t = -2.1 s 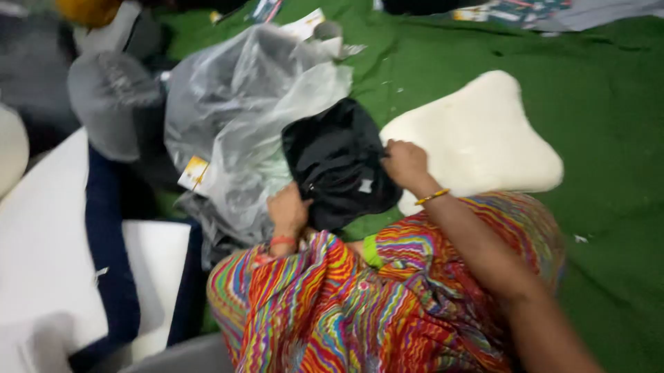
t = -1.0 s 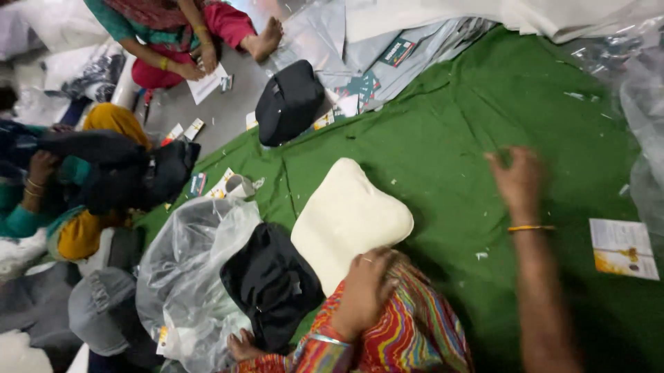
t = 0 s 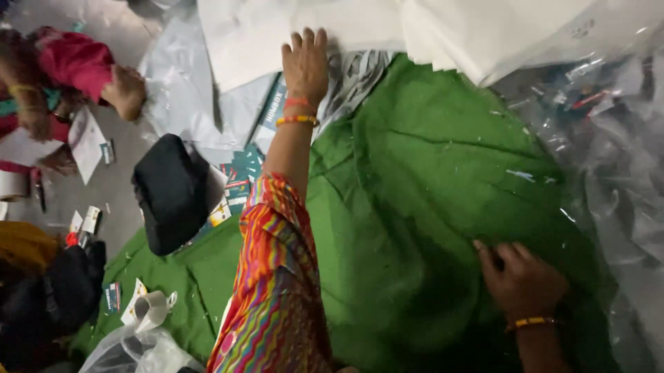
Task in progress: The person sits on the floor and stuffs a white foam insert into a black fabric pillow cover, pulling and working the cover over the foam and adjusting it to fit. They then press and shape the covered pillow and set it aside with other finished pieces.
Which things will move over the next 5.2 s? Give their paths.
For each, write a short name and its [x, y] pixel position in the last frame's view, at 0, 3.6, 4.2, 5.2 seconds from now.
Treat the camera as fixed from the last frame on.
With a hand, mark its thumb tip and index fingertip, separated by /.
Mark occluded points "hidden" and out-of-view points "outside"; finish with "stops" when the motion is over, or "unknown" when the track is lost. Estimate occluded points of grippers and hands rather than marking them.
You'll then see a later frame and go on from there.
white contoured foam insert: hidden [341, 314] [331, 315] outside
flat white packaging bag: [290, 33] [125, 338] stops
right hand: [479, 243]/[500, 260] outside/[350, 362] [364, 340]/[383, 304] outside

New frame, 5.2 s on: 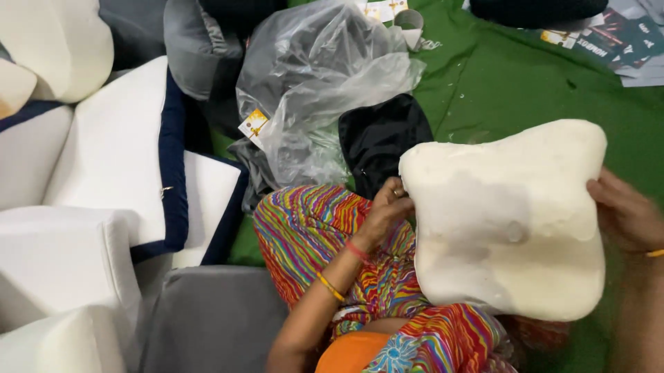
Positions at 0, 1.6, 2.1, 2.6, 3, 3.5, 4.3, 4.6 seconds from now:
black fabric pillow cover: [382, 140] [393, 139] [386, 156] [386, 158] [387, 106] [390, 90] [339, 147] [358, 160]
white contoured foam insert: [505, 220] hidden [485, 242] stops
left hand: [408, 197]/[408, 196] [397, 167]/[389, 158] [361, 159]/[336, 157] [349, 143]/[342, 141] [324, 97]/[322, 93] [323, 45]/[316, 48] [400, 145]/[397, 142] [386, 221]/[376, 205]

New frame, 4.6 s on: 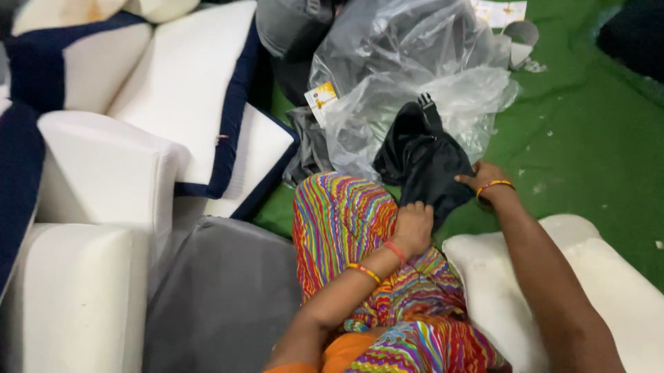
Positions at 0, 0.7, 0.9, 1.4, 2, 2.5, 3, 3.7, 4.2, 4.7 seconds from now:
black fabric pillow cover: [423, 164] [499, 173] [487, 145] [455, 151] [453, 153] [452, 154] [458, 140] [510, 179] [549, 203] [540, 220]
white contoured foam insert: [550, 300] [550, 300] [550, 300] [550, 300] [550, 300] [534, 275] [484, 259] [532, 306] [539, 326] [532, 319]
left hand: [430, 236]/[426, 216] [449, 125]/[447, 110] [446, 96]/[444, 87] [415, 209]/[415, 198] [439, 221]/[437, 214] [455, 139]/[457, 136] [463, 146]/[459, 140] [500, 208]/[506, 187] [514, 224]/[517, 211] [499, 235]/[492, 227]
right hand: [458, 178]/[475, 174] [594, 126]/[584, 130] [579, 118]/[578, 106] [518, 200]/[516, 189] [533, 172]/[553, 158] [587, 245]/[599, 242] [470, 203]/[472, 175] [568, 229]/[566, 200] [574, 237]/[581, 226] [552, 259]/[570, 246]

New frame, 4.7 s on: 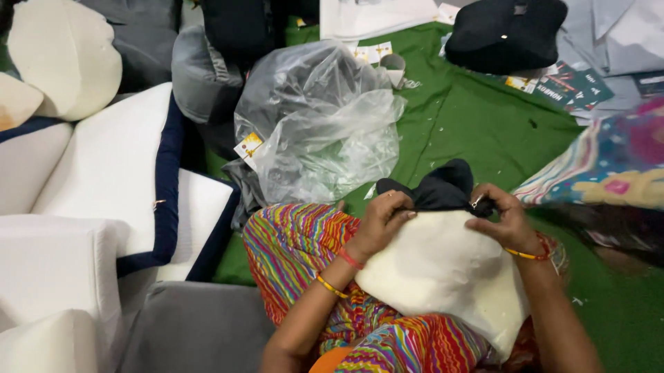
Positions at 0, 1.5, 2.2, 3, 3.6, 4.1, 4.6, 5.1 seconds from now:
black fabric pillow cover: [436, 191] [427, 213] [438, 164] [428, 153] [439, 160] [414, 174] [419, 158] [413, 160]
white contoured foam insert: [448, 269] [460, 284] [435, 244] [410, 226] [414, 230] [403, 247] [427, 239] [439, 234]
left hand: [414, 214]/[407, 209] [416, 262]/[407, 251] [383, 200]/[397, 201] [400, 164]/[395, 152] [408, 165]/[410, 161] [381, 184]/[384, 175] [413, 174]/[407, 182] [398, 218]/[402, 185]
right hand: [468, 224]/[476, 209] [466, 233]/[470, 220] [468, 211]/[493, 184] [453, 211]/[467, 191] [461, 218]/[476, 199] [446, 219]/[458, 198] [397, 246]/[412, 211] [427, 210]/[437, 187]

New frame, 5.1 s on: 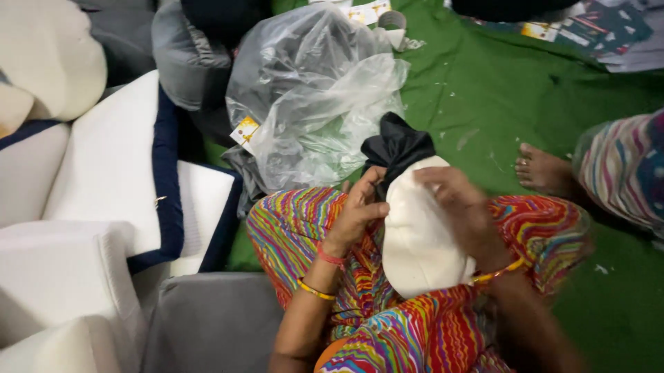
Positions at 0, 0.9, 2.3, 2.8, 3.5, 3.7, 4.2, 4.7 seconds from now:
black fabric pillow cover: [396, 148] [402, 152] [412, 181] [437, 162] [451, 145] [463, 143] [482, 157] [472, 148]
white contoured foam insert: [425, 228] [430, 235] [428, 260] [431, 250] [438, 231] [432, 222] [448, 202] [441, 197]
left hand: [387, 210]/[389, 174] [402, 229]/[393, 182] [405, 246]/[395, 225] [425, 211]/[420, 201] [427, 182]/[421, 179] [422, 176]/[419, 169] [436, 182]/[434, 173] [406, 152]/[405, 145]
right hand: [413, 202]/[422, 177] [428, 165]/[429, 164] [438, 266]/[439, 223] [459, 202]/[470, 198] [451, 195]/[468, 184] [446, 184]/[458, 181] [429, 198]/[443, 189] [420, 191]/[440, 177]

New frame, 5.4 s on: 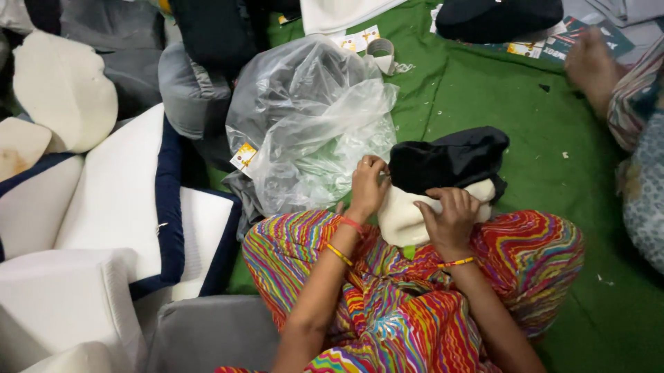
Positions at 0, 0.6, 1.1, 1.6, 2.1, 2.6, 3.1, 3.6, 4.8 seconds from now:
black fabric pillow cover: [448, 161] [451, 161] [382, 162] [373, 137] [357, 143] [358, 131] [362, 131] [361, 130] [377, 138]
white contoured foam insert: [427, 210] [434, 208] [398, 201] [380, 187] [375, 197] [375, 195] [377, 199] [378, 202] [386, 215]
left hand: [390, 179]/[386, 170] [413, 148]/[408, 145] [336, 167]/[335, 160] [344, 162]/[340, 155] [350, 174]/[330, 166] [347, 173]/[330, 161] [342, 175]/[336, 161] [350, 180]/[340, 161] [359, 192]/[358, 169]
right hand: [416, 203]/[431, 193] [414, 215]/[424, 195] [435, 200]/[452, 163] [379, 220]/[389, 192] [397, 165]/[393, 163] [373, 149]/[379, 146] [375, 146]/[373, 143] [377, 151]/[373, 143] [392, 161]/[393, 155]

